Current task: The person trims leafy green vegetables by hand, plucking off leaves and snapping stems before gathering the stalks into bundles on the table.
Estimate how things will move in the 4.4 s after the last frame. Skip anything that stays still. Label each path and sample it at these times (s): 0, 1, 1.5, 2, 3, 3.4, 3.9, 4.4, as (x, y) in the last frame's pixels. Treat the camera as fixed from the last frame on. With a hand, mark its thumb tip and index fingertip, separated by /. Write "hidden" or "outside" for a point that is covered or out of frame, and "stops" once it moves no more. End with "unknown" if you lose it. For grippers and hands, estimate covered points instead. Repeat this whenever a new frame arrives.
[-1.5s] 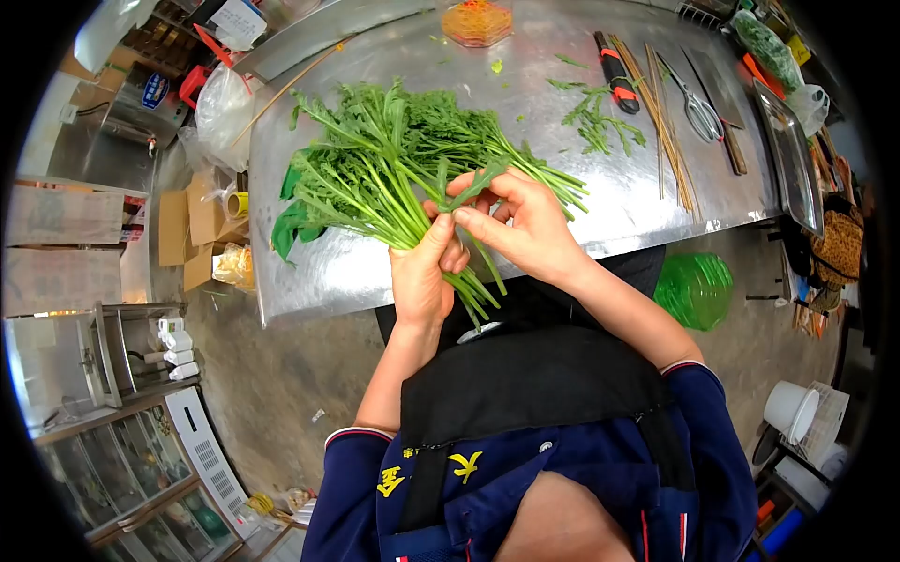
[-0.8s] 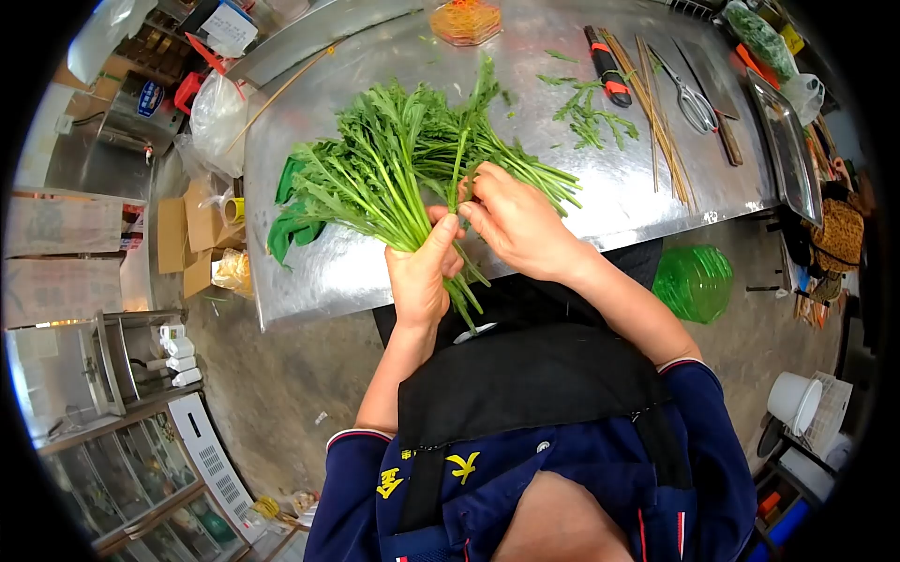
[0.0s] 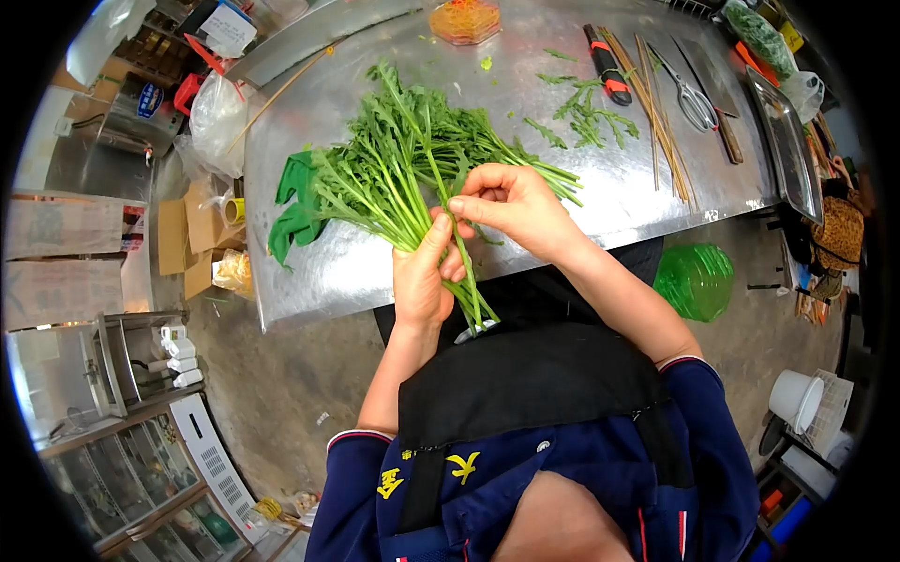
bunch of leafy green stalks: (394, 205) (403, 202) (390, 208) (385, 206) (358, 216) (345, 220) (376, 196) (377, 194)
leafy green stalk: (437, 180) (446, 173) (444, 163) (416, 170) hidden hidden hidden hidden
leafy green stalk: hidden hidden hidden hidden hidden hidden (485, 93) (447, 162)
left hand: (439, 217)/(449, 212) (452, 220)/(460, 217) (453, 223)/(449, 219) (443, 212)/(443, 201) (384, 208)/(409, 221) (365, 212)/(391, 218) (422, 191)/(431, 188) (445, 209)/(447, 208)
right hand: (458, 204)/(458, 212) (469, 184)/(472, 207) (458, 214)/(471, 217) (481, 207)/(470, 196) (484, 260)/(481, 251) (543, 175)/(545, 170) (525, 162)/(527, 158) (466, 224)/(468, 218)

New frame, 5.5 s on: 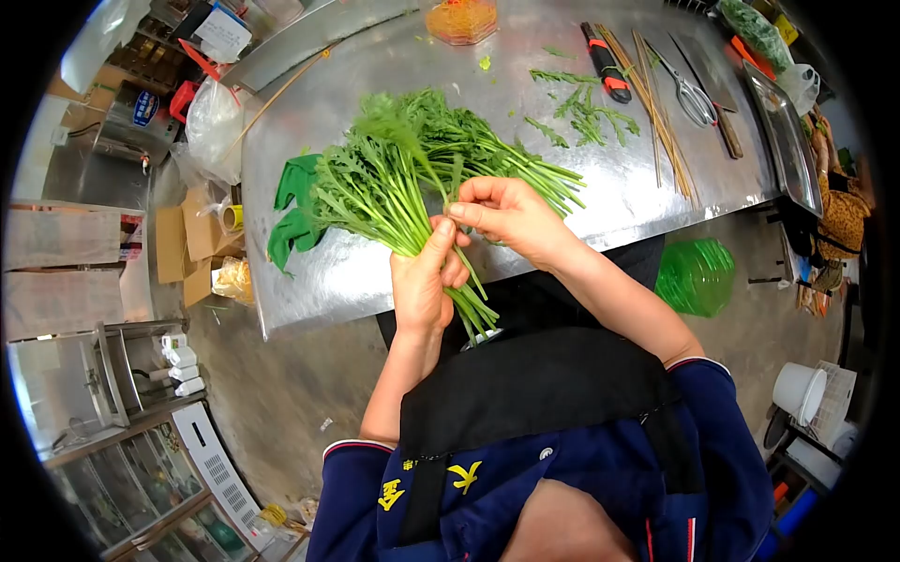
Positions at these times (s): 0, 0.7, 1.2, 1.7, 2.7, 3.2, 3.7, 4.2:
bunch of leafy green stalks: (390, 211) (402, 208) (404, 206) (344, 223) (394, 209) (401, 210) stops
leafy green stalk: hidden hidden hidden hidden (432, 174) (447, 177) (453, 173) (460, 179)
left hand: (442, 222)/(450, 226) (461, 221)/(467, 223) (444, 221)/(455, 236) (362, 216)/(390, 227) (454, 212)/(458, 212) (458, 220)/(460, 220) (460, 220)/(457, 223) (466, 224)/(465, 224)
right hand: (456, 205)/(458, 222) (459, 201)/(447, 196) (460, 172)/(465, 166) (550, 174)/(551, 169) (473, 217)/(476, 204) (472, 203)/(467, 209) (477, 199)/(476, 196) (473, 208)/(465, 210)

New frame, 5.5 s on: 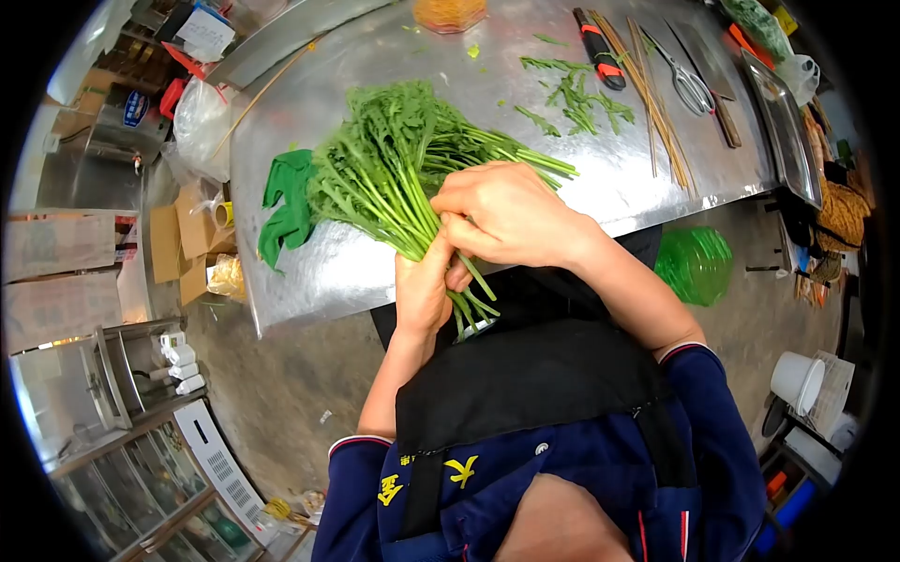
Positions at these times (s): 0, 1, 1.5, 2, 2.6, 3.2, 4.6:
bunch of leafy green stalks: (397, 205) (328, 237) (353, 225) (358, 213) (356, 219) (383, 205) (358, 212)
leafy green stalk: hidden (510, 77) (548, 67) (402, 154) (411, 154) (441, 132) (379, 175)
leafy green stalk: hidden (500, 31) (475, 115) stops
left hand: (442, 224)/(454, 230) (341, 223)/(359, 213) (383, 215)/(395, 208) (425, 213)/(422, 199) (437, 220)/(432, 209) (434, 216)/(442, 208) (403, 213)/(425, 214)
right hand: (452, 219)/(461, 216) (550, 112)/(540, 98) (606, 148)/(557, 130) (468, 249)/(463, 223) (447, 194)/(444, 205) (440, 194)/(449, 210) (440, 236)/(431, 212)

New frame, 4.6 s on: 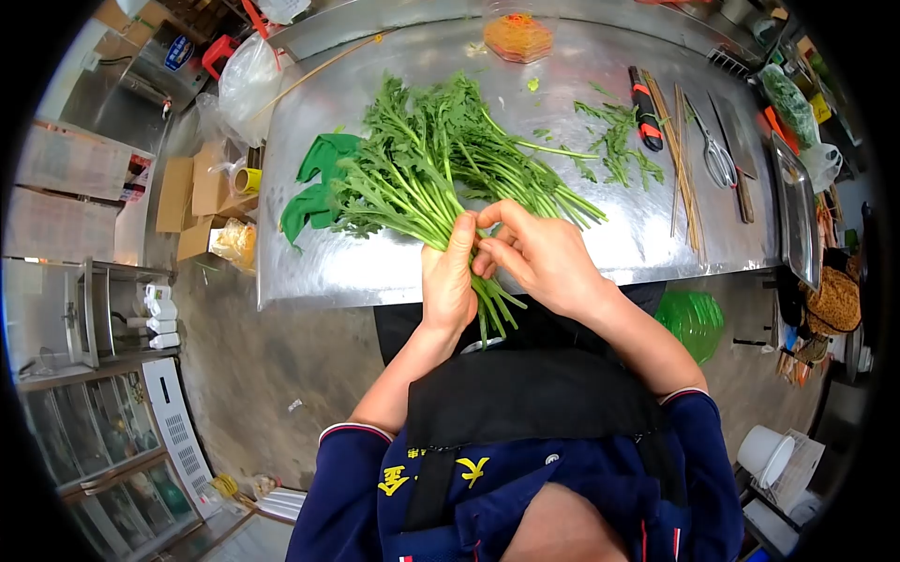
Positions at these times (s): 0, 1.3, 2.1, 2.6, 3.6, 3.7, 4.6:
bunch of leafy green stalks: (418, 205) (421, 210) (395, 212) (394, 218) (378, 226) (384, 224) (430, 208)
leafy green stalk: (447, 176) (487, 157) (419, 195) (422, 208) hidden hidden hidden
leafy green stalk: (523, 143) (523, 143) (523, 143) (523, 143) (546, 132) (566, 105) (477, 169)
left hand: (462, 216)/(479, 224) (491, 234)/(480, 230) (444, 223)/(452, 221) (427, 207)/(443, 212) (395, 215)/(415, 228) (402, 214)/(422, 228) (490, 228)/(489, 227)
right hand: (491, 246)/(486, 222) (468, 174)/(461, 162) (505, 196)/(498, 174) (502, 278)/(493, 262) (617, 151)/(615, 149) (627, 148)/(618, 154) (507, 221)/(505, 217)

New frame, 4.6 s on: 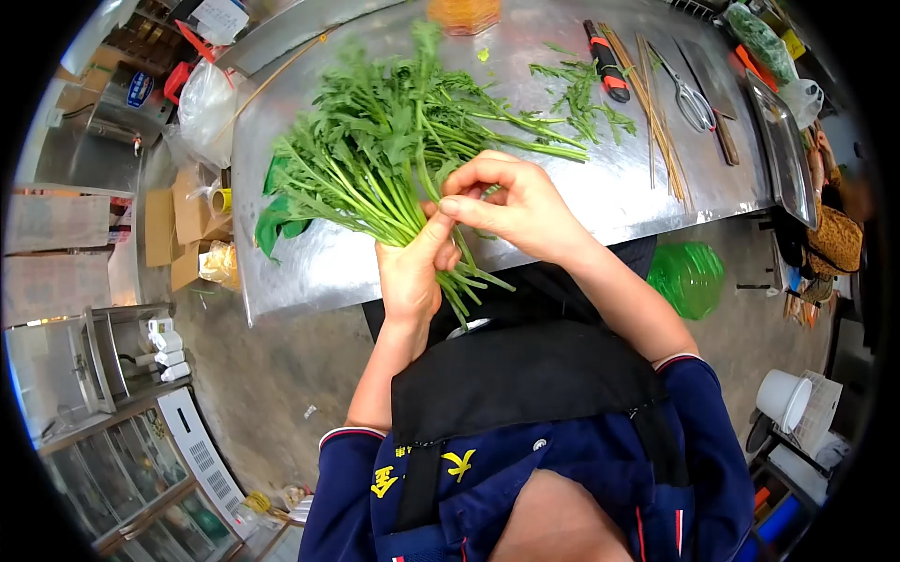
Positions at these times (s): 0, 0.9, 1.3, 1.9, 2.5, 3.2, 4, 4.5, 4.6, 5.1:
bunch of leafy green stalks: (375, 201) (388, 200) (383, 200) (388, 196) (381, 204) (336, 217) (333, 218) (372, 196) (370, 196) (378, 199)
leafy green stalk: (420, 152) (441, 164) (440, 163) (432, 163) (384, 157) (360, 216) hidden hidden hidden hidden
leafy green stalk: hidden hidden hidden hidden hidden hidden (441, 120) (422, 159) (417, 163) (424, 171)
left hand: (440, 211)/(441, 209) (454, 218)/(453, 217) (453, 214)/(449, 213) (442, 211)/(452, 204) (411, 201)/(438, 207) (365, 205)/(393, 214) (381, 203)/(388, 196) (440, 206)/(437, 203) (439, 210)/(435, 204) (451, 225)/(435, 208)
right hand: (454, 201)/(455, 197) (461, 212)/(467, 203) (463, 198)/(475, 197) (534, 128)/(517, 149) (458, 190)/(450, 181) (458, 260)/(459, 249) (468, 152)/(463, 140) (457, 228)/(456, 219) (461, 217)/(458, 207) (454, 204)/(444, 195)

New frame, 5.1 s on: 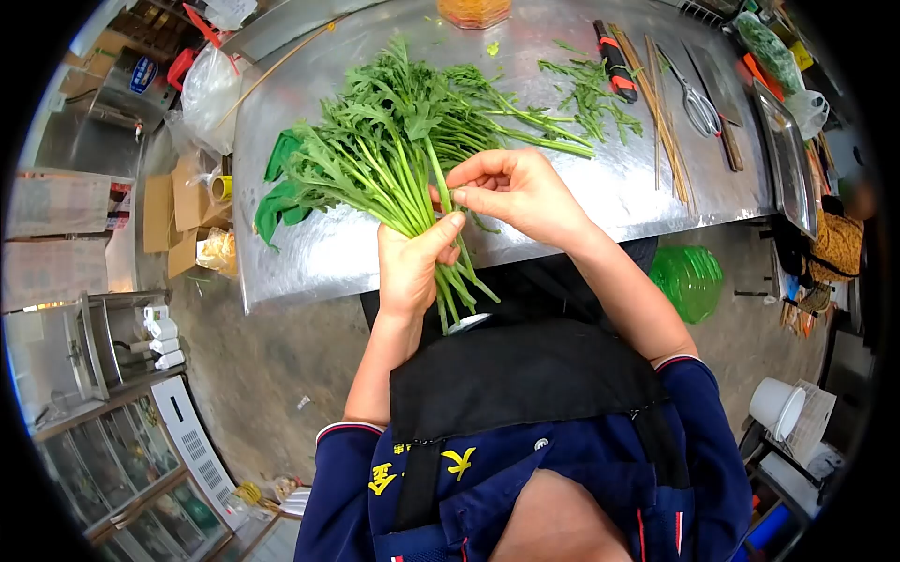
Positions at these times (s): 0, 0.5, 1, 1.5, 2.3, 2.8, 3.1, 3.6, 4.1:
bunch of leafy green stalks: (385, 185) (380, 191) (386, 189) (385, 190) (383, 196) (402, 195) (393, 183) (383, 184) (341, 193)
leafy green stalk: (433, 159) (436, 162) (447, 160) (433, 145) (514, 91) (454, 49) (384, 168) (390, 176) (379, 198)
left hand: (459, 214)/(443, 197) (451, 213)/(437, 202) (450, 211)/(441, 202) (439, 205)/(430, 187) (435, 201)/(434, 191) (426, 188)/(447, 193) (433, 194)/(449, 191) (444, 195)/(453, 194) (366, 185)/(393, 191)
right hand: (463, 193)/(452, 184) (467, 189)/(458, 191) (464, 192)/(460, 192) (457, 194)/(447, 196) (510, 121)/(487, 124) (507, 145)/(483, 134) (480, 203)/(468, 185) (482, 211)/(482, 199) (491, 251)/(491, 243)

